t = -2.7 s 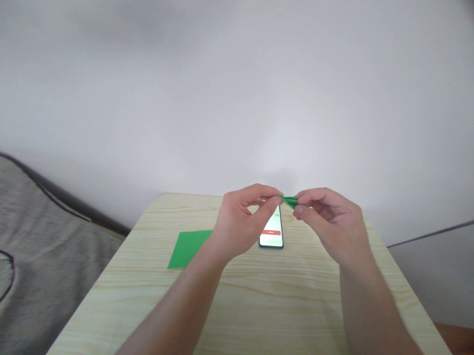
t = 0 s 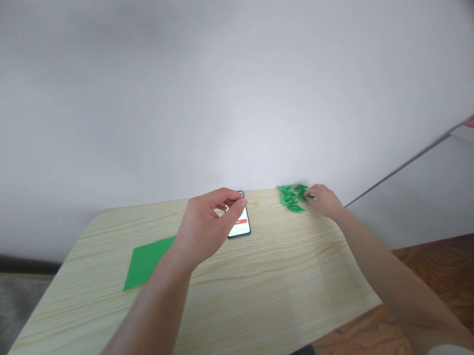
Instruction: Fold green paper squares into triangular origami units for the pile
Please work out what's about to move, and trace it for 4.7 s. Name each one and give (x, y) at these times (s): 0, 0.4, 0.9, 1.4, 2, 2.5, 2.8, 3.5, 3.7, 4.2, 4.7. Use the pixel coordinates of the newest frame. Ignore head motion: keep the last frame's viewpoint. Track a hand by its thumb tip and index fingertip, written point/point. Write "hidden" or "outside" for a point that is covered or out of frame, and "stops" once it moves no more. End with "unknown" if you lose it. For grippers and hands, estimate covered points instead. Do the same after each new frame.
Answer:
left hand: (246, 202)/(245, 203) (244, 201)/(243, 202) (239, 203)/(241, 204) (148, 270)/(152, 253) (153, 289)/(152, 268) (150, 286)/(150, 275) (149, 288)/(150, 276) (147, 292)/(148, 274) (147, 291)/(149, 274) (142, 282)/(150, 276) (147, 277)/(154, 272)
right hand: (309, 198)/(305, 197) (311, 196)/(306, 195) (316, 202)/(311, 198) (246, 262)/(239, 259) (174, 281)/(173, 264) (173, 277)/(173, 267) (174, 276)/(175, 267) (177, 278)/(174, 266) stops

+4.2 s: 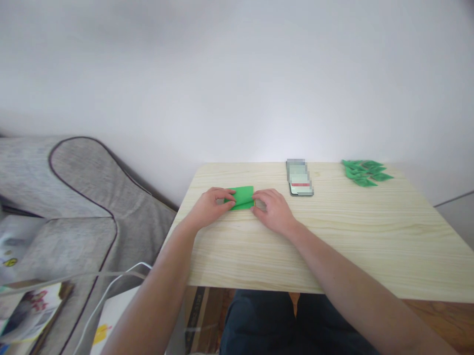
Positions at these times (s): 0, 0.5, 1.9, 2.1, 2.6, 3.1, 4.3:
green paper square: (241, 198) (241, 197) (313, 242) (315, 247) (312, 247) (307, 247) (305, 241)
left hand: (233, 203)/(236, 202) (235, 201)/(239, 201) (299, 252)/(305, 251) (311, 263)/(312, 267) (298, 255)/(301, 241) (289, 249)/(290, 236) (295, 256)/(303, 250)
right hand: (254, 208)/(251, 199) (255, 209)/(251, 197) (332, 253)/(325, 248) (325, 265)/(319, 260) (324, 251)/(319, 245) (314, 245)/(314, 246) (311, 242)/(312, 239)

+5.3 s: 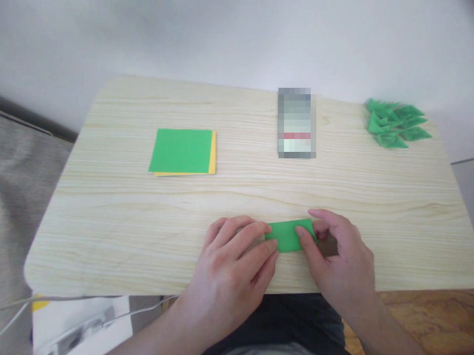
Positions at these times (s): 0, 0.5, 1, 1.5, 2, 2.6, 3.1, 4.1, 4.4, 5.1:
green paper square: (290, 236) (289, 236) (291, 236) (295, 239) (293, 244) (297, 247) (292, 245) (298, 277) (294, 281) (293, 274)
left hand: (272, 253)/(284, 249) (272, 252)/(281, 250) (276, 252)/(280, 253) (276, 253)/(277, 252) (274, 255)/(279, 253) (272, 256)/(278, 246) (273, 261)/(284, 247) (282, 257)/(290, 247) (280, 303)/(291, 297) (276, 308)/(287, 295)
right hand: (304, 231)/(311, 212) (305, 230)/(316, 213) (305, 228)/(312, 214) (323, 234)/(319, 229) (300, 252)/(309, 242) (308, 253)/(323, 235) (323, 248)/(312, 235) (304, 306)/(294, 306) (306, 310)/(298, 310) (305, 285)/(300, 281)

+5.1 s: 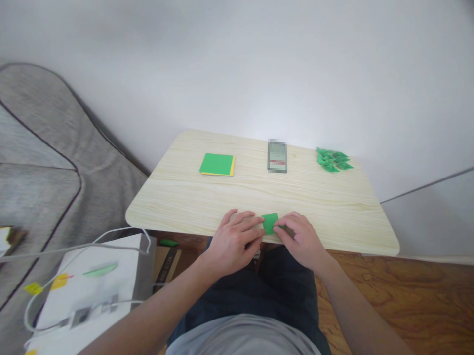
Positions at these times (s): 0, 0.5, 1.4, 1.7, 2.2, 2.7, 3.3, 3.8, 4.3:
left hand: (261, 238)/(267, 236) (256, 237)/(265, 232) (258, 236)/(267, 229) (259, 237)/(269, 227) (259, 237)/(270, 227) (259, 235)/(270, 228) (259, 232)/(268, 227) (261, 232)/(269, 223) (264, 227)/(268, 213)
right hand: (277, 228)/(275, 229) (273, 220)/(271, 223) (270, 215)/(271, 221) (270, 215)/(271, 221) (271, 216)/(271, 219) (277, 220)/(278, 214) (276, 226)/(280, 215) (284, 228)/(278, 223) (283, 227)/(282, 213)

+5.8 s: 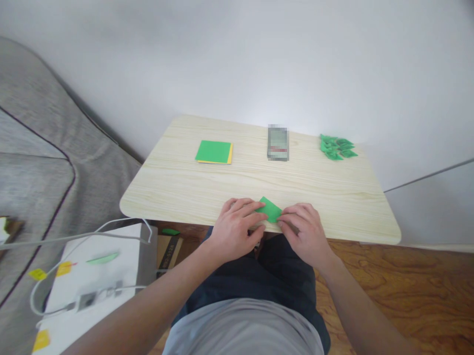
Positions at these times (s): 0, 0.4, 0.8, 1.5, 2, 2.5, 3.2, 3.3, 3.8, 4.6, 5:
right hand: (282, 223)/(278, 222) (277, 216)/(277, 216) (276, 212)/(277, 214) (276, 212)/(278, 215) (275, 212)/(278, 214) (277, 212)/(286, 211) (285, 212)/(289, 216) (279, 212)/(283, 215) (286, 211)/(287, 212) (279, 222)/(277, 210) (278, 217)/(277, 208)

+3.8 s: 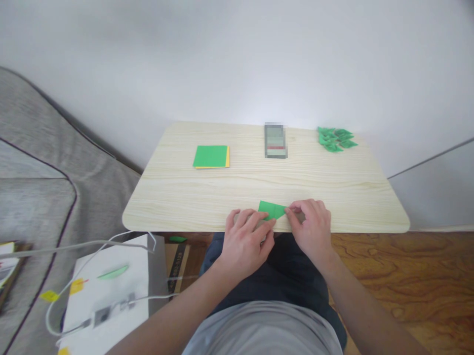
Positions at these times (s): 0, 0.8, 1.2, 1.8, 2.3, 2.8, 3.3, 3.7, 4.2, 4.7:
left hand: (272, 232)/(277, 223) (271, 234)/(278, 229) (270, 235)/(279, 229) (271, 233)/(276, 228) (271, 231)/(277, 225) (271, 225)/(275, 218) (270, 219)/(274, 217) (272, 221)/(278, 216) (269, 224)/(277, 218) (270, 228)/(279, 218)
right hand: (289, 209)/(291, 210) (283, 221)/(280, 209) (282, 216)/(280, 207) (285, 222)/(284, 221) (287, 221)/(286, 220) (286, 218)/(284, 217) (285, 212)/(288, 215) (285, 211)/(288, 215) (286, 211)/(288, 208) (283, 215)/(285, 211)

